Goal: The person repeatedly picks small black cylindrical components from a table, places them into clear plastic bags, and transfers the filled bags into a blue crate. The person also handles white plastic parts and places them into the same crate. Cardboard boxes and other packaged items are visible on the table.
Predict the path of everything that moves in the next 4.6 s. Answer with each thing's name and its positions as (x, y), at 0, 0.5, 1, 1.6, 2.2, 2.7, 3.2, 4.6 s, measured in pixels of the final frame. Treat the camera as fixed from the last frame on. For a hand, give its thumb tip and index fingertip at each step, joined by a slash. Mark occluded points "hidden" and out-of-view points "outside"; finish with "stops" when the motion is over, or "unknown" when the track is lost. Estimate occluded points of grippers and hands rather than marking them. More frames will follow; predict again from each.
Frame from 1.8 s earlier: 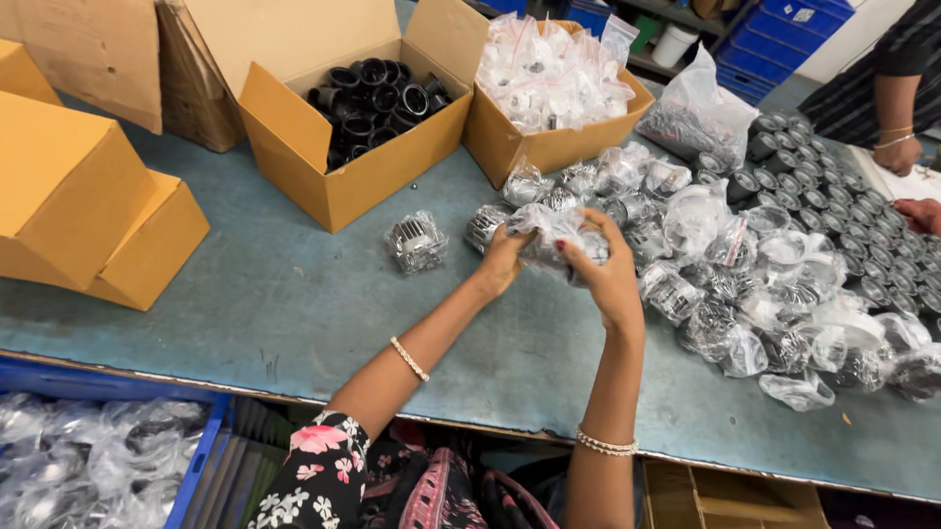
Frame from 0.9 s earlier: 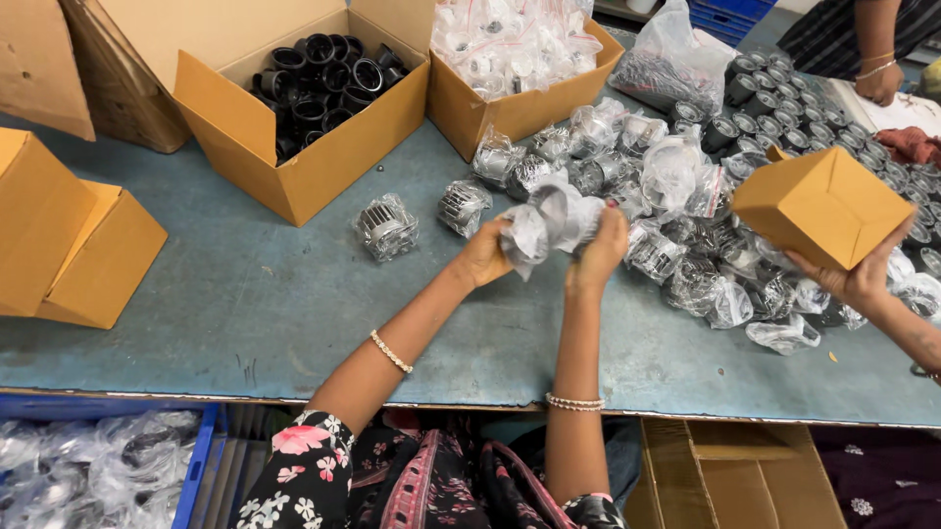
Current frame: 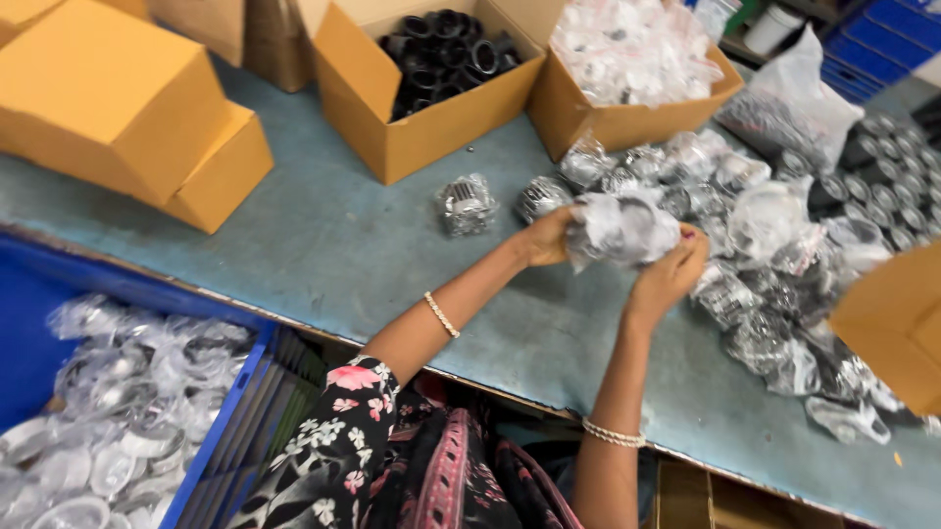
bunch of crumpled clear plastic bags: (620, 231) (631, 162) outside outside hidden hidden hidden hidden
small black cylindrical component: hidden (622, 233) (622, 233) (622, 233) (622, 233) (635, 248) hidden hidden
left hand: (589, 208)/(611, 209) (584, 165)/(598, 156) outside outside (458, 57)/outside (623, 247)/(637, 247) (474, 73)/(468, 45) (639, 224)/(648, 192)
right hand: (689, 237)/(670, 231) (648, 257)/(654, 229) (554, 350)/(560, 337) (564, 358)/(569, 344) (560, 362)/(570, 344) (573, 380)/(582, 362) (565, 372)/(574, 357) (672, 254)/(684, 247)

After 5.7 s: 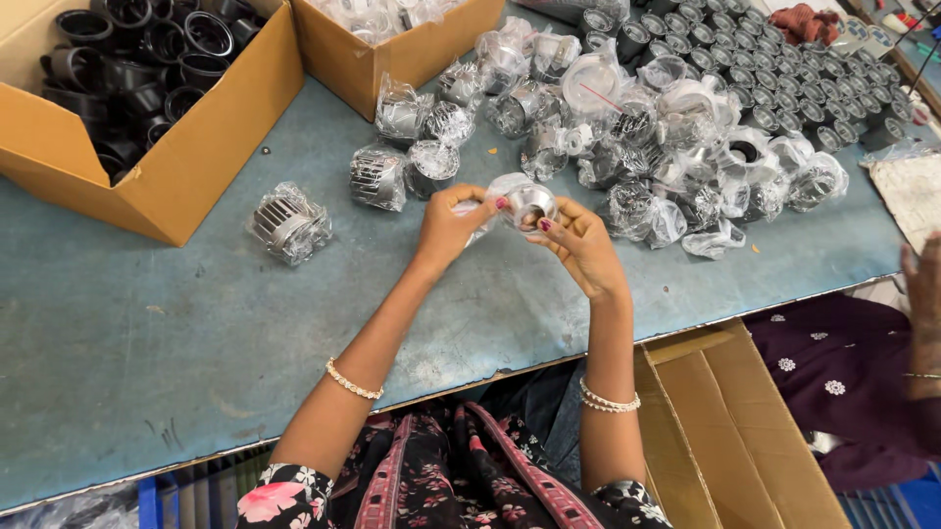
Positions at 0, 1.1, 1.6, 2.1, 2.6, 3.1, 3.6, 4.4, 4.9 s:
clear plastic bag with shiny part: (518, 204) (533, 220) (511, 211) (525, 231) (464, 202) (464, 200) (495, 244) (505, 244) (506, 261)
bagged grey ring: (665, 222) (665, 222) (665, 222) (665, 222) (665, 222) (665, 222) (617, 213) (567, 217) (535, 288)
bagged finned metal heat sink: (545, 151) (545, 151) (545, 151) (545, 151) (545, 151) (563, 183) (496, 180) stops
left hand: (496, 205)/(493, 201) (517, 231)/(525, 222) (506, 222)/(510, 206) (515, 233)/(523, 234) (477, 223)/(478, 207) (480, 200)/(487, 170) (511, 223)/(520, 221) (521, 232)/(527, 226) (525, 264)/(526, 253)
right hand: (543, 223)/(536, 204) (563, 228)/(561, 214) (524, 234)/(537, 206) (547, 233)/(553, 191) (557, 211)/(574, 183) (563, 209)/(579, 182) (628, 233)/(636, 229) (590, 239)/(583, 228) (611, 220)/(621, 205)

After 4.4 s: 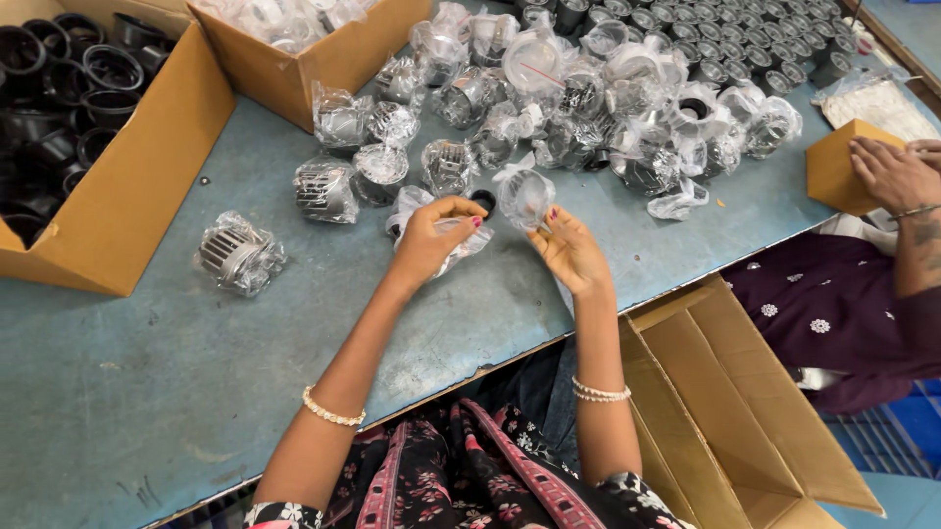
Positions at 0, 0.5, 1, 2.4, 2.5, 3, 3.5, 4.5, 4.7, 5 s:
clear plastic bag with shiny part: (462, 238) (469, 254) (402, 229) hidden hidden (351, 213) (322, 199) hidden hidden hidden
bagged grey ring: (525, 197) (503, 275) stops
bagged dark ring: (410, 210) (410, 210) (401, 240) (381, 247) (361, 228) (288, 160) (185, 184) (169, 216) (205, 218) outside
small black cylindrical component: hidden (601, 154) (547, 174) hidden hidden hidden hidden hidden hidden hidden
left hand: (476, 224)/(482, 215) (488, 255)/(488, 241) (420, 216)/(424, 208) (406, 214)/(395, 221) (395, 195)/(382, 199) (330, 156)/(342, 153) (260, 160)/(269, 144) (241, 182)/(253, 166) (254, 157)/(273, 144) (143, 378)/(112, 359)
right hand: (552, 216)/(543, 206) (571, 191)/(579, 174) (533, 181)/(545, 172) (252, 157)/(232, 113) (345, 176)/(328, 133) (378, 126)/(353, 101) (298, 194)/(259, 131) (326, 187)/(307, 182) (375, 367)/(365, 366) (383, 379)/(373, 377)

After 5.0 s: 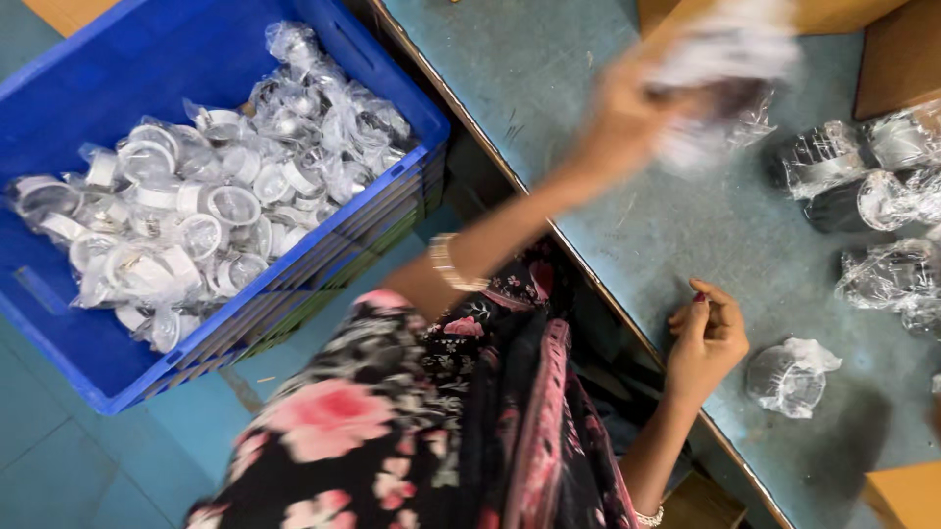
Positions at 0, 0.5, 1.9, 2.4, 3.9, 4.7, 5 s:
bagged dark ring: (720, 76) (375, 122) hidden hidden hidden hidden hidden
bagged black ring: outside outside outside outside (907, 396) stops
bunch of bagged white plastic rings: hidden hidden outside outside outside (850, 246) (882, 250)
left hand: (686, 103)/(687, 71) (390, 140)/(365, 162) (894, 385)/(896, 378) outside outside outside outside
right hand: (702, 299)/(697, 289) (737, 296)/(738, 282) outside outside outside outside outside

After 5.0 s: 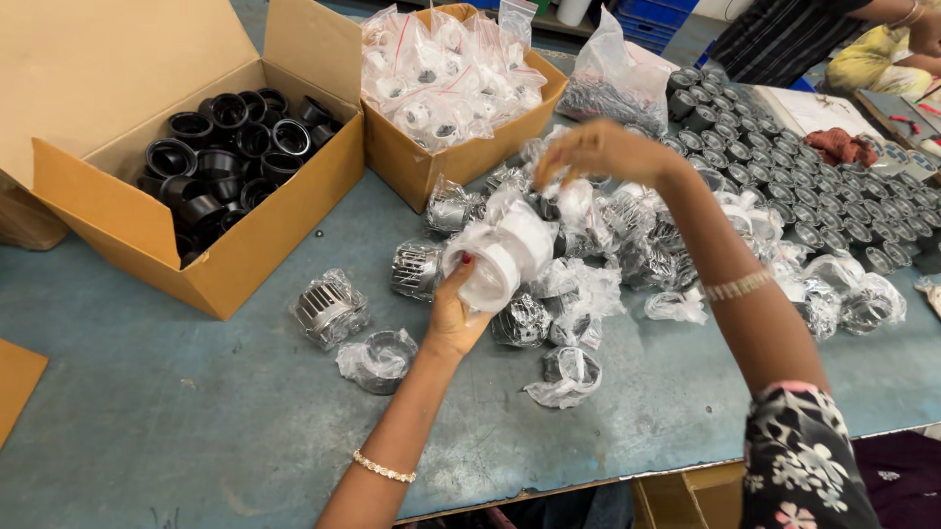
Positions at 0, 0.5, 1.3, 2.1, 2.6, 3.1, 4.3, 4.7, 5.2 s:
bunch of bagged white plastic rings: (497, 257) (517, 287) (539, 310) (518, 288) (515, 286) (501, 287) (466, 294) (456, 263) (455, 273)
bagged white plastic ring: hidden hidden hidden hidden (695, 183) (708, 198) (495, 377) (472, 346) (520, 356)
left hand: (468, 261)/(483, 237) (488, 273)/(511, 250) (489, 307)/(543, 278) (482, 286)/(528, 258) (493, 284)/(526, 271) (483, 274)/(520, 258) (488, 271)/(522, 254) (499, 282)/(531, 268) (508, 281)/(537, 267)
right hand: (567, 150)/(560, 161) (586, 155)/(599, 125) (621, 182)/(616, 168) (564, 242)/(564, 223) (691, 185)/(695, 169) (709, 197)/(730, 182) (513, 303)/(547, 256) (540, 306)/(536, 288) (577, 295)/(557, 310)

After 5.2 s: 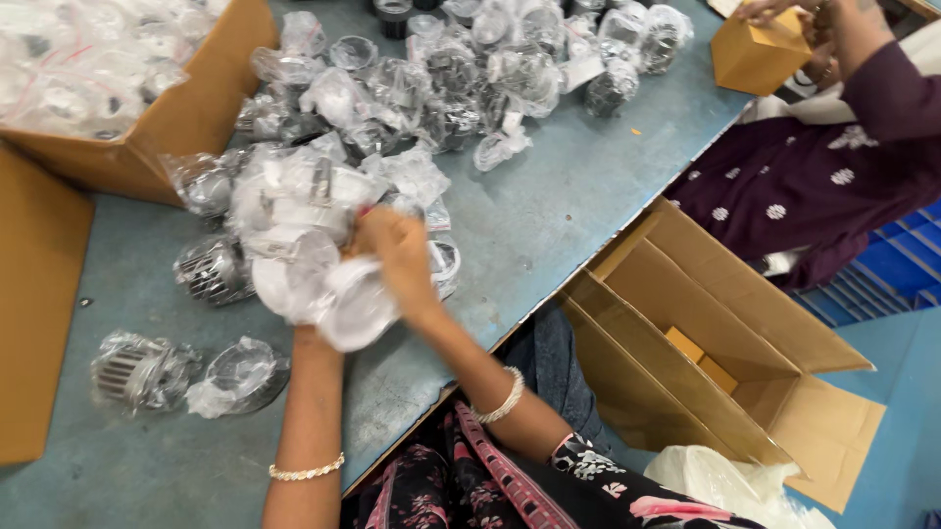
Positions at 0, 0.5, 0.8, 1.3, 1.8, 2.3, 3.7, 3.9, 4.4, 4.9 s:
bunch of bagged white plastic rings: (298, 228) (275, 230) (277, 233) (278, 228) (322, 243) (306, 247) (333, 264) (326, 264) (197, 433) outside
bagged white plastic ring: (357, 301) (364, 152) (296, 125) (279, 143) (378, 160) (382, 184) (340, 217) (330, 221) (200, 374) outside
left hand: (294, 234)/(325, 197) (271, 223)/(298, 186) (270, 224)/(295, 189) (280, 227)/(304, 194) (313, 233)/(333, 204) (317, 234)/(334, 206) (323, 248)/(331, 223) (333, 246)/(340, 224) (197, 484)/(191, 457) outside
right hand: (376, 206)/(369, 232) (421, 86)/(408, 108) (330, 68)/(315, 81) (308, 122)/(288, 127) (397, 172)/(405, 144) (377, 211)/(422, 160) (359, 226)/(348, 180) (352, 214)/(348, 175) (265, 392)/(226, 328) (308, 418)/(299, 419)

